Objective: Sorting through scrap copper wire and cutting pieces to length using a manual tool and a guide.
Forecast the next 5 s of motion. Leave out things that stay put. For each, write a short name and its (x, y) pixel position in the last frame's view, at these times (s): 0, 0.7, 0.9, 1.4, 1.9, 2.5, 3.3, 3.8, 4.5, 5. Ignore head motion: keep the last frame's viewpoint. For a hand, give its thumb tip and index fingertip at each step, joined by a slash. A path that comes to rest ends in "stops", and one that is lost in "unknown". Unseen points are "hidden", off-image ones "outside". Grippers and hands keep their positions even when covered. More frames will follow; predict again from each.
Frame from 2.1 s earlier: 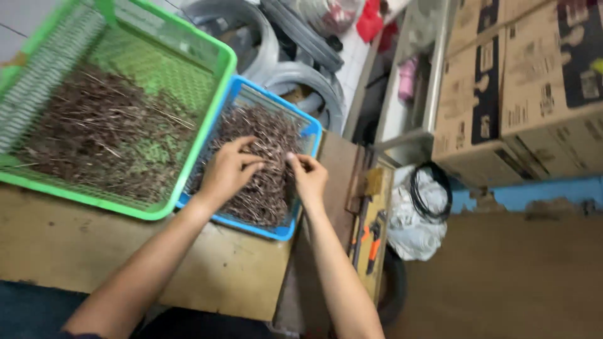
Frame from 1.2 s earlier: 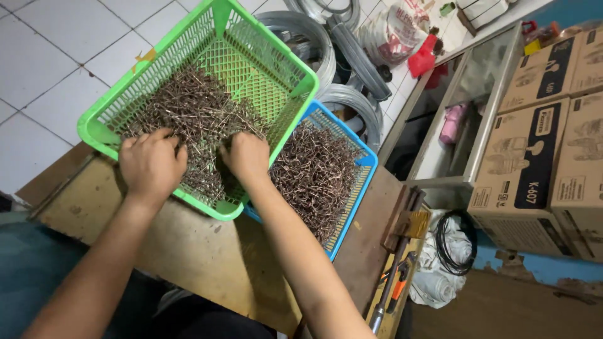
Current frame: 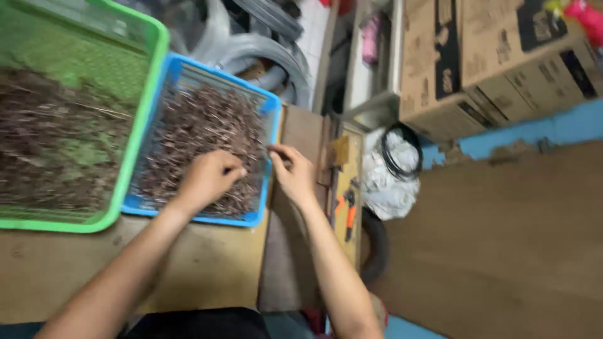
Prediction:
long metal lever handle: (333, 202) (333, 202) (333, 202) (333, 202) (333, 202) (340, 232) (367, 233) (359, 230) (354, 228) (347, 229)
bent copper wire piece: hidden hidden hidden (265, 135) (331, 162) (329, 163) (332, 170) (340, 170) stops
left hand: (239, 176)/(239, 173) (177, 170)/(180, 166) (181, 164)/(167, 145) (252, 143)/(258, 136) (321, 164)/(325, 160) (318, 163)/(317, 160) (324, 169)/(324, 169) (335, 170)/(335, 168) (337, 171)/(337, 168) (340, 171)/(339, 168)
right hand: (272, 155)/(269, 149) (189, 132)/(184, 138) (188, 127)/(186, 129) (273, 132)/(275, 129) (344, 167)/(340, 164) (333, 236)/(341, 239) (359, 232)/(365, 233) (352, 236)/(358, 235) (348, 235)/(354, 239) (343, 236)/(339, 241)

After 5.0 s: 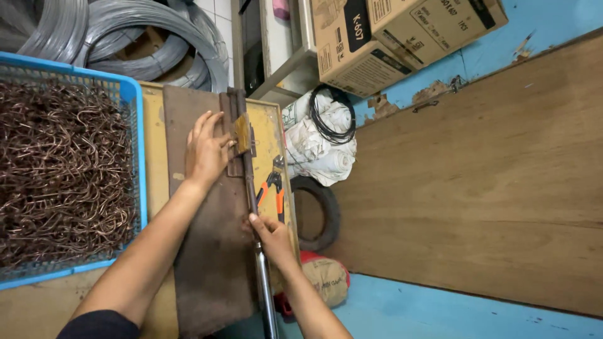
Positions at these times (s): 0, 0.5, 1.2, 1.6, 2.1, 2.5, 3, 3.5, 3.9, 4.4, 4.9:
long metal lever handle: (253, 209) (252, 208) (250, 201) (249, 199) (249, 202) (248, 203) (247, 205) (250, 205) (247, 212) (267, 205) (267, 204)
right hand: (251, 218)/(250, 224) (263, 192)/(246, 228) (252, 196)/(241, 231) (251, 194)/(241, 228) (250, 196)/(240, 228) (249, 196)/(237, 233) (250, 197)/(238, 234) (256, 199)/(245, 220) (241, 214)/(251, 219) (261, 197)/(267, 198) (260, 198)/(267, 199)

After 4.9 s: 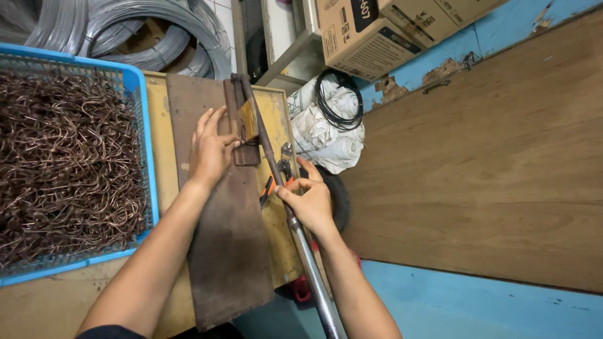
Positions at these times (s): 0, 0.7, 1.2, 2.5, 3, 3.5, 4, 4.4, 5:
long metal lever handle: (284, 196) (269, 204) (213, 190) stops
bent copper wire piece: (245, 143) (223, 171) (209, 193) hidden hidden hidden hidden hidden hidden
left hand: (242, 141)/(244, 140) (213, 169)/(215, 166) (197, 198)/(195, 192) outside outside outside outside outside outside
right hand: (276, 190)/(283, 191) (265, 202)/(273, 203) (248, 197)/(263, 178) outside outside outside outside outside (46, 133)/(55, 119)

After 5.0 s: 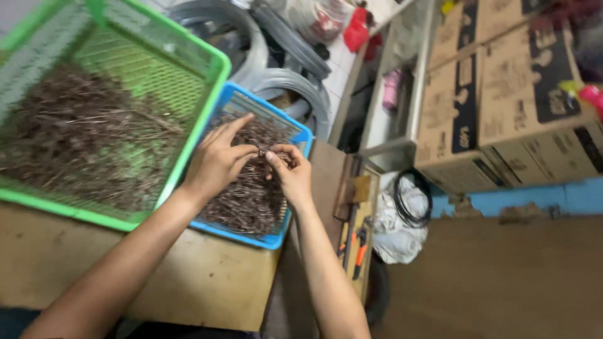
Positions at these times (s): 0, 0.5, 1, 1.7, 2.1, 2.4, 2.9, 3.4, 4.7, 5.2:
long metal lever handle: (349, 235) (364, 260) (364, 263) (384, 268) (378, 262) (372, 261) (367, 258) (370, 258) (359, 252) (356, 252)
bent copper wire piece: (263, 153) (352, 192) (355, 197) (355, 204) (358, 200) (362, 199) (363, 201) (363, 196) (358, 197) (358, 196)
left hand: (255, 154)/(257, 150) (341, 190)/(339, 187) (344, 196)/(345, 193) (349, 202)/(348, 200) (352, 201)/(353, 197) (360, 201)/(360, 198) (359, 201)/(358, 195) (358, 197)/(358, 191) stops
right hand: (270, 156)/(274, 149) (361, 238)/(377, 234) (358, 264)/(365, 267) (377, 262)/(383, 265) (370, 264)/(376, 266) (365, 264)/(370, 266) (362, 260)/(344, 266) (378, 251)/(359, 278) (361, 254)/(337, 281) (359, 253)/(339, 282)

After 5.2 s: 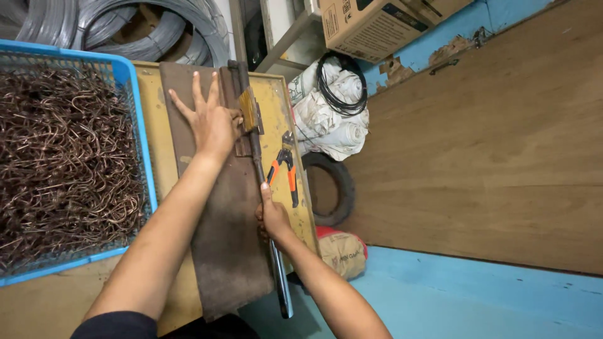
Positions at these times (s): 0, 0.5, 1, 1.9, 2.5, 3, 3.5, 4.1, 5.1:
long metal lever handle: (263, 186) (263, 188) (267, 198) (263, 193) (244, 172) stops
bent copper wire piece: (244, 120) (244, 121) (242, 129) (235, 146) (139, 148) (55, 132) hidden hidden hidden
left hand: (241, 120)/(239, 113) (238, 121)/(233, 108) (240, 131)/(239, 125) (225, 148)/(222, 142) (125, 154)/(112, 147) (37, 142)/(32, 132) outside outside outside
right hand: (266, 186)/(258, 223) (265, 189)/(259, 214) (263, 202)/(273, 207) (260, 200)/(270, 200) (149, 153)/(151, 138) (80, 129)/(74, 118) outside outside outside

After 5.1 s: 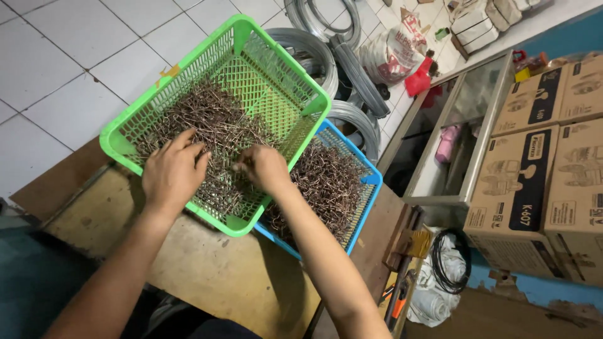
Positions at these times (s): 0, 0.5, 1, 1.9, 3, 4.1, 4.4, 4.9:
long metal lever handle: (399, 281) (399, 281) (399, 281) (383, 317) outside (410, 324) (407, 322) (410, 316)
bent copper wire piece: hidden (247, 158) (310, 186) (406, 247) (391, 248) (411, 256) stops
left hand: (205, 157)/(202, 150) (232, 162)/(238, 154) (301, 187)/(305, 183) (396, 243)/(396, 240) (381, 244)/(384, 242) (408, 255)/(410, 255) stops
right hand: (238, 167)/(242, 165) (257, 162)/(254, 160) (316, 190)/(314, 185) (376, 325)/(381, 332) outside outside (427, 325)/(385, 316) (421, 311)/(396, 334)

